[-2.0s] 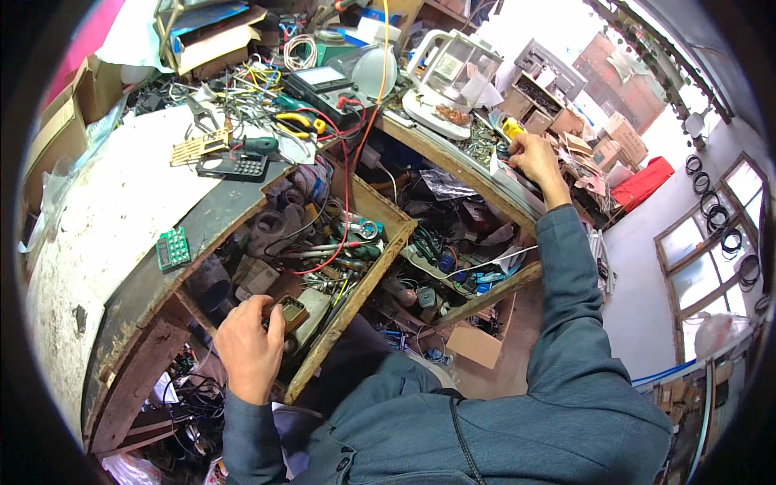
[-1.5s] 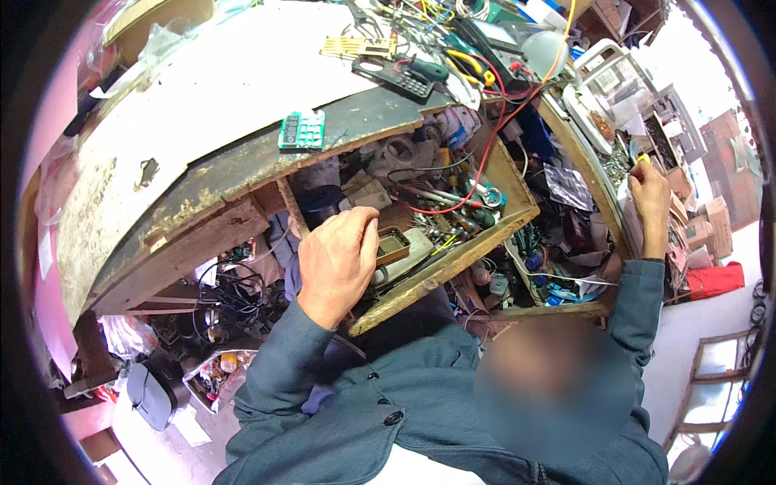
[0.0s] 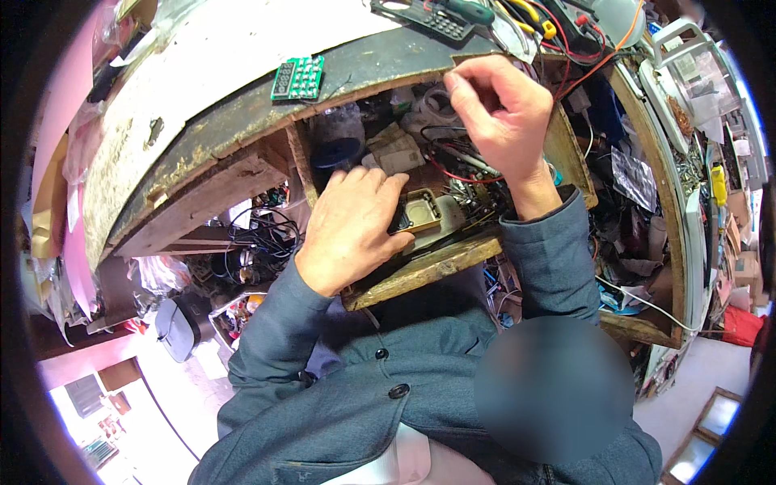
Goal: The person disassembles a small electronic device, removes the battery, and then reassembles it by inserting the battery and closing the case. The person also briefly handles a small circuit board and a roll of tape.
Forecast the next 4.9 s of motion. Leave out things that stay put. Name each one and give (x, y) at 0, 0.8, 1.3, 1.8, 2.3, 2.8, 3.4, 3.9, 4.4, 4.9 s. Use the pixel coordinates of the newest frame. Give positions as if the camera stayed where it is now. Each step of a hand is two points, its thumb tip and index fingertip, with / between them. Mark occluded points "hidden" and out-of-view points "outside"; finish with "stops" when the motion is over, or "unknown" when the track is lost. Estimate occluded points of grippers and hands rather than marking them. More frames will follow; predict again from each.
gold plastic device casing: (412, 212) (413, 178) (409, 159) (395, 160) (405, 166) (407, 186) (394, 168) (388, 159) (390, 157) (392, 165)
small thin screwdriver: hidden hidden hidden hidden hidden hidden hidden hidden (502, 155) (454, 144)
left hand: (403, 235)/(403, 179) (404, 166)/(422, 150) (423, 192)/(407, 147) (414, 195)/(376, 135) (422, 201)/(373, 130) (406, 187)/(410, 170) (388, 160)/(400, 146) (375, 144)/(397, 138) (357, 142)/(405, 137) (360, 145)/(410, 142)
right hand: (451, 81)/(458, 78) (423, 104)/(407, 126) (447, 160)/(427, 126) (427, 160)/(415, 121) (414, 162)/(398, 129) (408, 161)/(384, 120) (513, 122)/(493, 111) (493, 186)/(497, 187) (501, 183)/(510, 177) (454, 149)/(462, 134)

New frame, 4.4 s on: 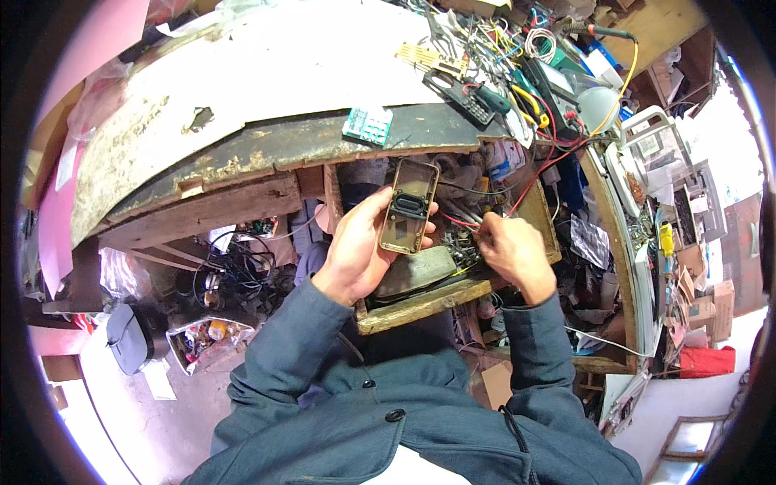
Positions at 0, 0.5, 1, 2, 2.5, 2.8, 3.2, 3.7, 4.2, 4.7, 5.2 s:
small thin screwdriver: (487, 216) (480, 203) (457, 216) (440, 210) (416, 211) (422, 215) (433, 226) (416, 231) (430, 216) (416, 206) (414, 207)
left hand: (384, 188)/(422, 191) (387, 191)/(427, 196) (392, 191)/(427, 197) (389, 187)/(419, 194) (394, 194)/(419, 205) (397, 188)/(418, 195) (402, 192)/(419, 208) (402, 200)/(417, 211) (394, 188)/(422, 200) (390, 191)/(418, 207) (390, 190)/(419, 205)
right hand: (484, 238)/(492, 234) (479, 207)/(487, 196) (463, 218)/(471, 207) (436, 220)/(454, 213) (439, 221)/(438, 207) (442, 226)/(444, 214) (443, 234)/(428, 225) (445, 248)/(431, 229) (442, 217)/(442, 203) (428, 206)/(442, 202) (417, 212)/(434, 199)

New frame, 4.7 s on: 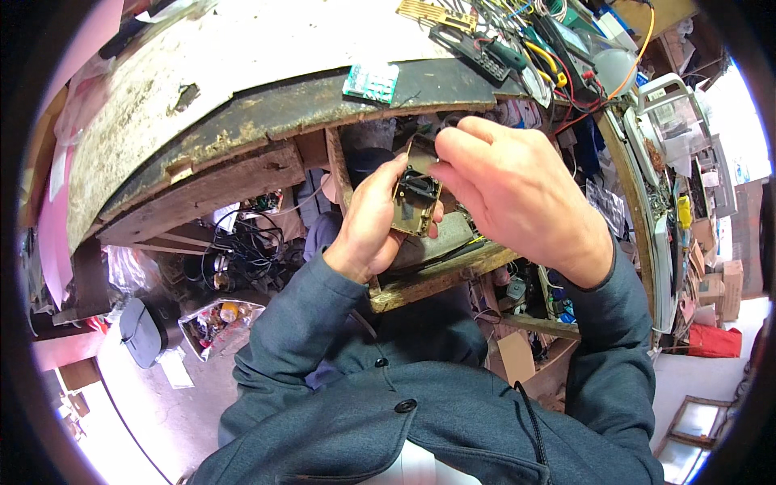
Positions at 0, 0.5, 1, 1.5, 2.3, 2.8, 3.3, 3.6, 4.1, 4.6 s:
small thin screwdriver: (432, 170) (429, 171) hidden hidden hidden (436, 159) (454, 156) (455, 151) (453, 153) (447, 167)
right hand: (444, 170)/(460, 164) (433, 177)/(451, 162) (440, 170)/(447, 155) (433, 175)/(428, 157) (442, 168)/(443, 147) (447, 165)/(443, 150) (478, 163)/(476, 148) (477, 158)/(476, 143) (476, 166)/(481, 149) (464, 172)/(457, 169)

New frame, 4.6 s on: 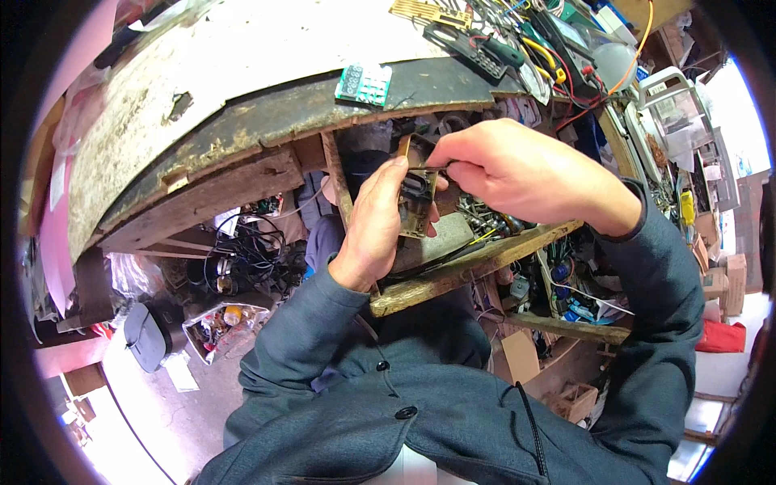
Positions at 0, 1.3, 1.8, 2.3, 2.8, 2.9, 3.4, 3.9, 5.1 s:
small thin screwdriver: (443, 169) (437, 157) (436, 163) (431, 162) (428, 159) (429, 162) (437, 156) (438, 148) (463, 186)
right hand: (460, 174)/(453, 171) (445, 149)/(473, 144) (451, 164)/(470, 150) (447, 174)/(459, 152) (447, 170)/(461, 156) (460, 165)/(469, 149) (447, 166)/(447, 147) (455, 151)/(445, 136) (489, 186)/(484, 178)

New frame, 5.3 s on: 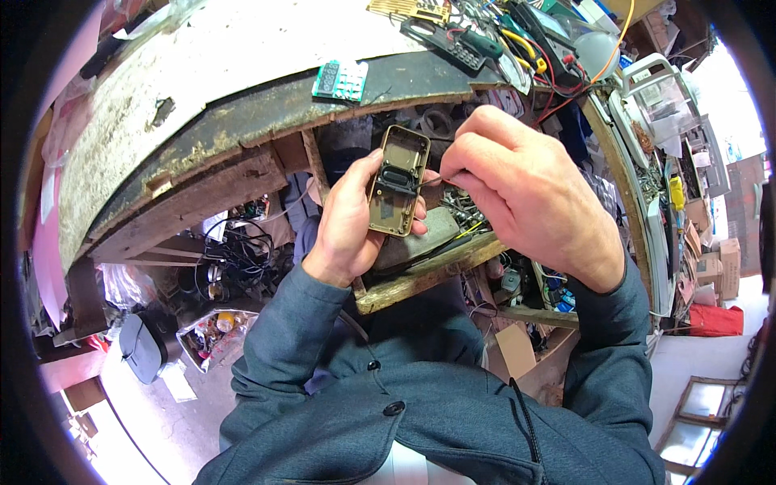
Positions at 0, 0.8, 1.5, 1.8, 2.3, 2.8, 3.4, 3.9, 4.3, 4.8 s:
small thin screwdriver: (443, 178) (433, 186) (410, 188) (442, 166) (430, 172) (437, 175) (440, 175) (441, 175) (433, 173) (442, 169)
right hand: (469, 178)/(463, 169) (445, 198)/(425, 189) (448, 203)/(456, 194) (445, 163)/(449, 149) (457, 177)/(463, 169) (457, 172)/(441, 154) (458, 180)/(459, 164) (454, 176)/(443, 157) (467, 169)/(451, 157) (477, 167)/(462, 159)

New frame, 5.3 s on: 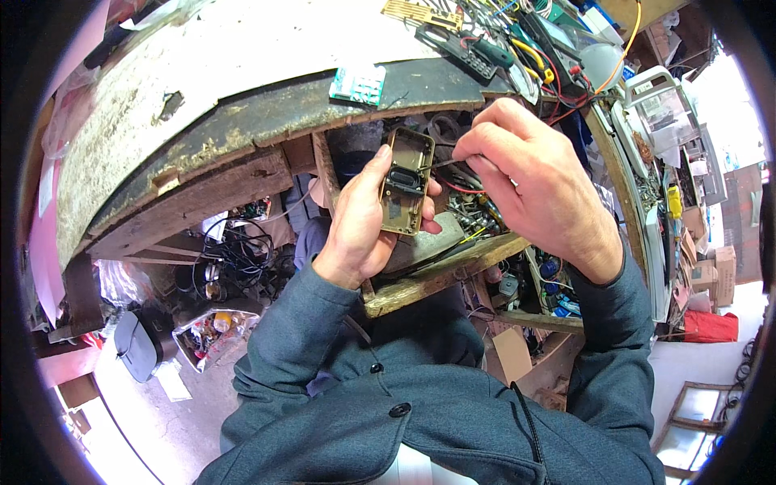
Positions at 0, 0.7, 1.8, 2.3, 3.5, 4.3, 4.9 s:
right hand: (484, 160)/(473, 153) (463, 175)/(460, 170) (459, 152)/(483, 151) (463, 176)/(476, 160) (467, 161)/(469, 144) (473, 155)/(469, 143) (488, 159)/(477, 147)

